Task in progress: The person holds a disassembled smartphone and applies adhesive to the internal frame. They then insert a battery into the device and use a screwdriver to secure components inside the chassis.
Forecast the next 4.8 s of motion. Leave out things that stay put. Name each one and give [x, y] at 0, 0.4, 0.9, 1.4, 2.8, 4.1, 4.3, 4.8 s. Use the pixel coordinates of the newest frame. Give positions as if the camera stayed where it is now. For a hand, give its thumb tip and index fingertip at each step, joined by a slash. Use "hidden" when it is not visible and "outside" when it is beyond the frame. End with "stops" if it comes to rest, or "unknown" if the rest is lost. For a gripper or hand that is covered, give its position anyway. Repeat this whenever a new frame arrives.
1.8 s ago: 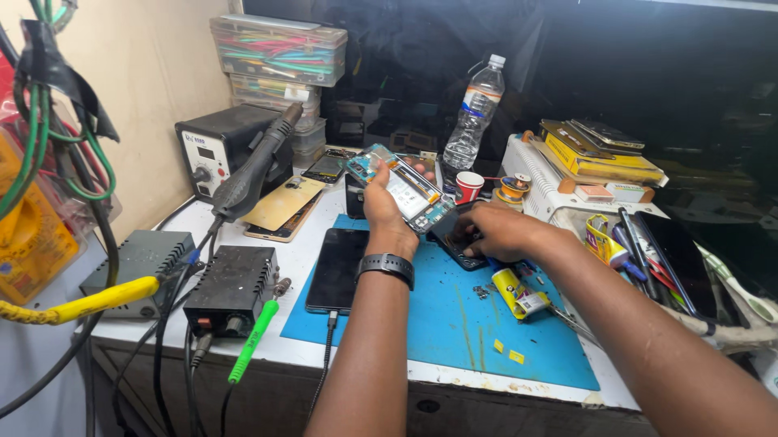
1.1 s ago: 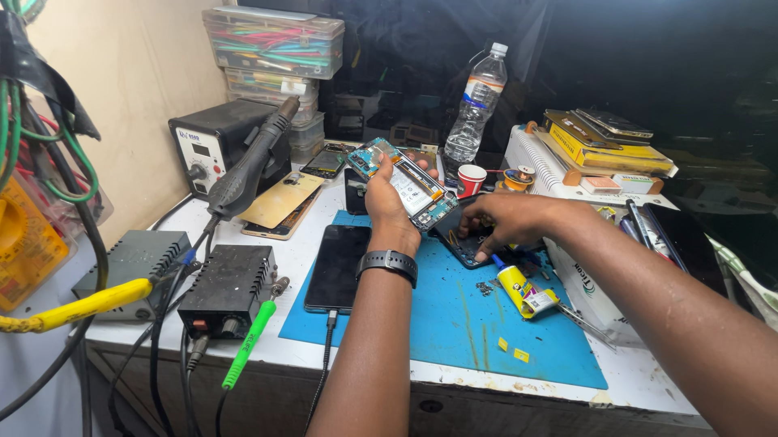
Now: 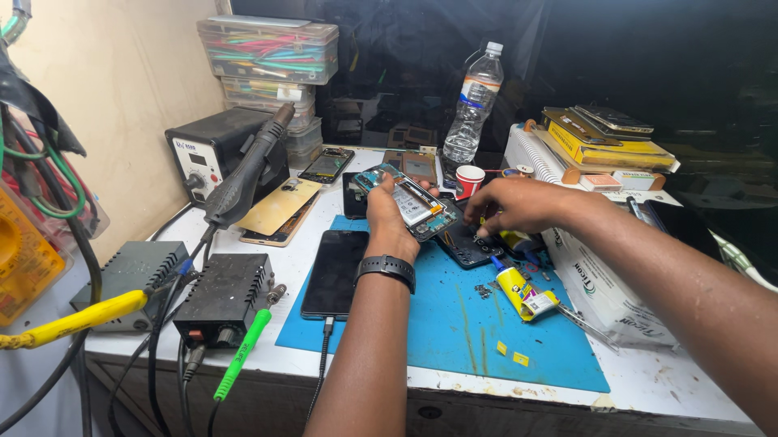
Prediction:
dark grey motherboard cover plate: hidden hidden hidden hidden hidden [459, 206] [459, 202] [468, 180]
right hand: [483, 238]/[469, 222] [485, 248]/[474, 226] [467, 206]/[457, 185] [459, 233]/[454, 212] [462, 235]/[461, 220] [465, 222]/[456, 199] [470, 211]/[461, 193] [478, 182]/[479, 168]

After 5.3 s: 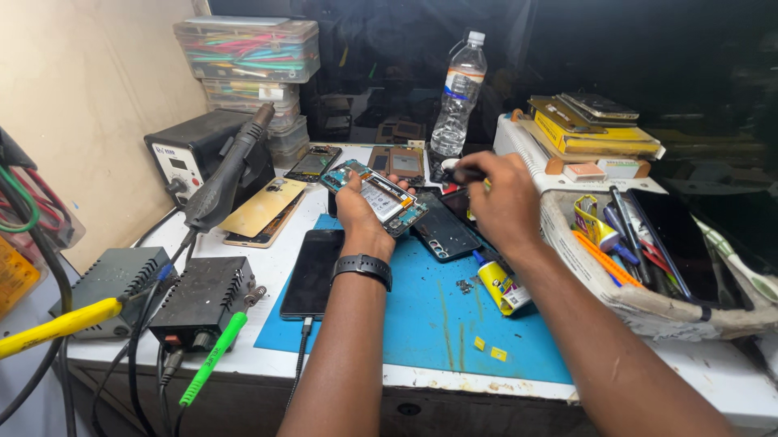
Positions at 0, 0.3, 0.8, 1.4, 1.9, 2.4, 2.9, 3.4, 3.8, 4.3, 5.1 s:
opened smartphone with exposed battery: [377, 197] [386, 199] [395, 191] [417, 198] [432, 205] [436, 208] [443, 212] [445, 215] [448, 208] [449, 207] [443, 196]
dark grey motherboard cover plate: [459, 174] [466, 164] [438, 181] [465, 163] [473, 149] [452, 168] [453, 172] [455, 173] [451, 163] [454, 162] [445, 151]
left hand: [349, 178]/[380, 173] [356, 158]/[393, 173] [417, 173]/[411, 170] [383, 142]/[439, 168] [410, 165]/[458, 183] [405, 148]/[474, 188] [411, 151]/[476, 189] [430, 155]/[472, 193] [422, 152]/[476, 189] [427, 153]/[469, 180] [437, 159]/[450, 169]
right hand: [474, 183]/[464, 169] [490, 175]/[477, 161] [467, 196]/[447, 180] [488, 153]/[488, 147] [501, 144]/[503, 139] [476, 160]/[477, 150] [469, 167]/[475, 159] [469, 169]/[483, 149] [472, 157]/[457, 152] [468, 162]/[455, 159] [501, 135]/[472, 140]

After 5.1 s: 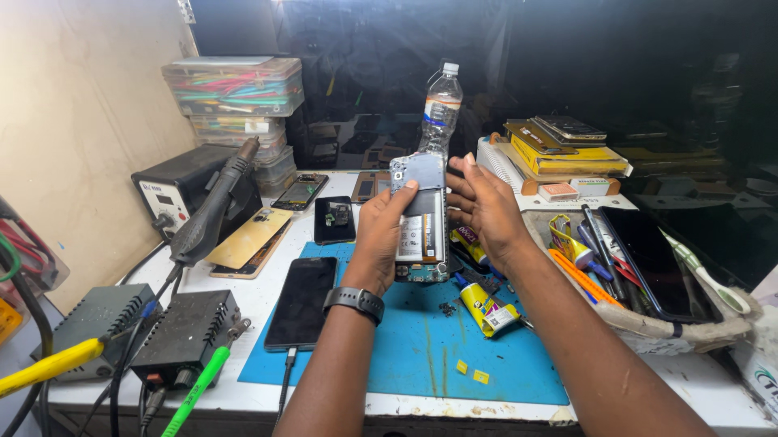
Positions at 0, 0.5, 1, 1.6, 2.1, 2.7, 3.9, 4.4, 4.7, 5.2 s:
opened smartphone with exposed battery: [419, 218] [429, 221] [429, 214] [431, 216] [433, 220] [440, 222] [327, 212] [334, 208] [341, 206] [347, 208]
dark grey motherboard cover plate: [418, 175] [433, 179] [434, 187] [435, 187] [440, 181] [444, 179] [296, 202] [304, 193] [311, 187] [316, 188]
black phone back cover: [437, 265] [437, 265] [437, 265] [437, 265] [437, 265] [437, 265] [437, 265] [437, 265] [437, 265] [419, 241]
left hand: [411, 183]/[425, 192] [429, 189]/[428, 196] [410, 176]/[415, 165] [407, 175]/[410, 162] [416, 183]/[419, 178] [447, 207]/[438, 198] [293, 203]/[314, 200] [299, 192]/[320, 191] [308, 189]/[328, 189] [313, 189]/[331, 190]
right hand: [470, 159]/[446, 163] [439, 182]/[441, 158] [432, 195]/[435, 183] [433, 193]/[436, 180] [445, 180]/[442, 172] [454, 177]/[465, 153] [447, 190]/[449, 183] [449, 202]/[451, 192] [471, 278]/[482, 269] [478, 260]/[496, 251]

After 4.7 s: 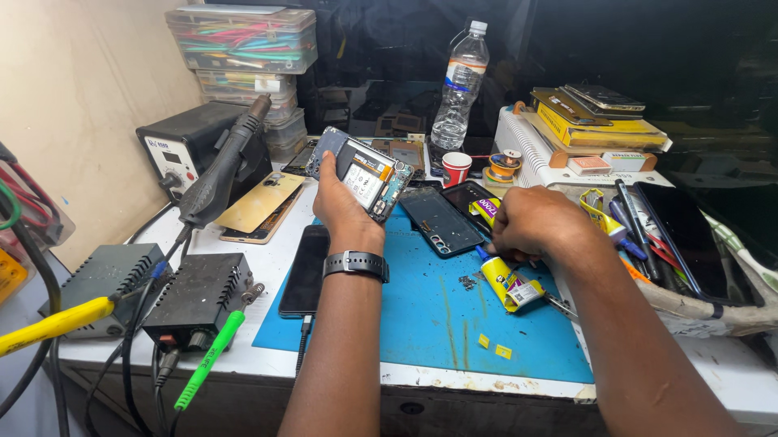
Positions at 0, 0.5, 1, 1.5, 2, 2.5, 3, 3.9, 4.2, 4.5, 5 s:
opened smartphone with exposed battery: [360, 174] [365, 176] [373, 178] [372, 181] [376, 178] [375, 177] [374, 177] [375, 156] [375, 152] [372, 150] [378, 156]
dark grey motherboard cover plate: [329, 152] [335, 153] [339, 152] [341, 154] [344, 148] [342, 148] [342, 149] [349, 127] [349, 118] [348, 115] [355, 121]
small grey speaker cover: hidden hidden [478, 156] [443, 172] [413, 202] [411, 206] [409, 209] [403, 197] [403, 198] [401, 202] [406, 208]
left hand: [327, 154]/[346, 155] [332, 154]/[349, 156] [339, 150]/[355, 147] [341, 151]/[358, 150] [345, 148]/[362, 152] [343, 147]/[362, 149] [345, 148]/[363, 151] [344, 143]/[379, 149] [345, 139]/[379, 147] [345, 138]/[379, 150] [353, 137]/[383, 155]
right hand: [493, 255]/[504, 246] [500, 236]/[519, 228] [475, 159]/[472, 140] [457, 160]/[456, 146] [426, 186]/[436, 180] [424, 193]/[435, 186] [423, 201]/[442, 182] [402, 215]/[405, 192] [401, 212]/[405, 195] [406, 209]/[406, 199] [416, 191]/[408, 195]

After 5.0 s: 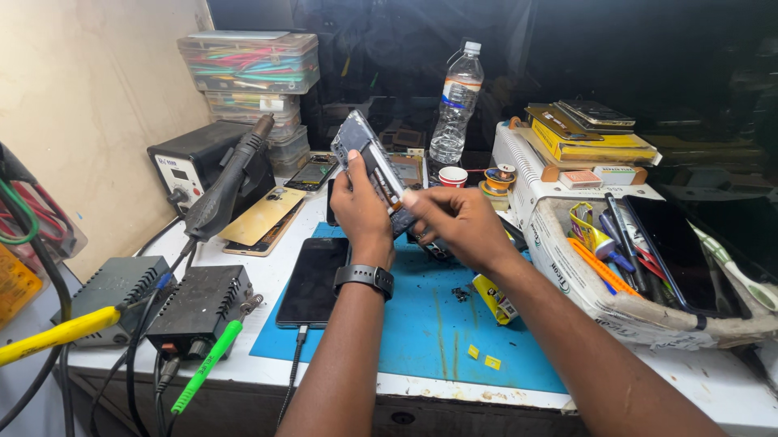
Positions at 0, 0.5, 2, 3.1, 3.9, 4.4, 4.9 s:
opened smartphone with exposed battery: [373, 170] [389, 202] [385, 206] [412, 203] [435, 181] [426, 197] [409, 192]
dark grey motherboard cover plate: [351, 137] [367, 180] [368, 193] [398, 168] [424, 144] [411, 160] [388, 157]
small grey speaker cover: [401, 220] [413, 223] [397, 218] [429, 241] [447, 223] [441, 239] [432, 229]
left hand: [350, 153]/[379, 168] [351, 167]/[386, 164] [354, 185]/[374, 180] [355, 152]/[437, 161] [309, 172]/[369, 172] [420, 173]/[424, 173] [399, 167]/[401, 164]
right hand: [410, 203]/[403, 207] [428, 203]/[423, 219] [426, 217]/[422, 196] [426, 185]/[411, 214] [451, 168]/[429, 197] [436, 181]/[423, 218] [434, 195]/[434, 183]

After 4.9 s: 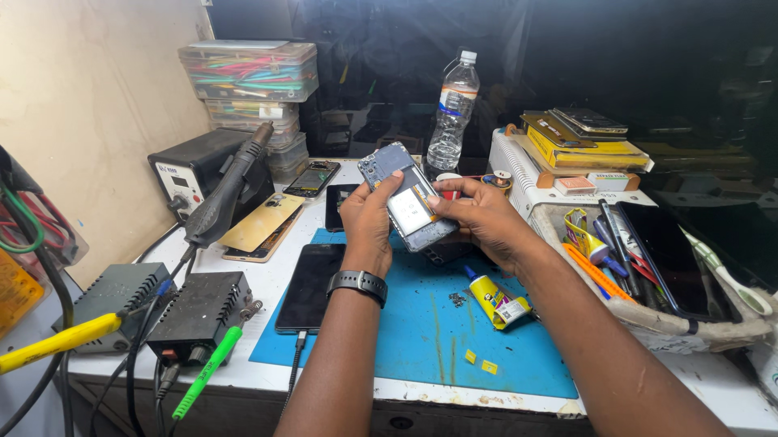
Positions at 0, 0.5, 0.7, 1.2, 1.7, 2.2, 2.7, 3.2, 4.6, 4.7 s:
opened smartphone with exposed battery: [407, 198] [397, 207] [382, 210] [376, 211] [377, 210] [379, 211] [377, 213] [375, 213] [378, 210] [382, 211]
dark grey motherboard cover plate: [387, 164] [375, 179] [351, 185] [343, 190] [344, 186] [346, 186] [345, 188] [342, 187] [343, 184] [348, 186]
small grey speaker cover: [430, 234] [419, 236] [409, 231] [403, 229] [406, 234] [408, 234] [406, 237] [404, 236] [408, 231] [411, 233]
blue pry tool: hidden hidden hidden hidden hidden [576, 267] [576, 267] [584, 228] [565, 242] hidden
left hand: [398, 174]/[400, 171] [369, 171]/[399, 171] [359, 180]/[377, 174] [355, 189]/[370, 181] [359, 187]/[373, 180] stops
right hand: [432, 201]/[432, 189] [428, 200]/[422, 191] [458, 166]/[453, 175] [523, 135]/[505, 160] [532, 174]/[540, 148] [488, 350]/[485, 316] [604, 289]/[608, 268] [589, 253]/[606, 256] [638, 230]/[659, 233] [625, 219]/[643, 221]

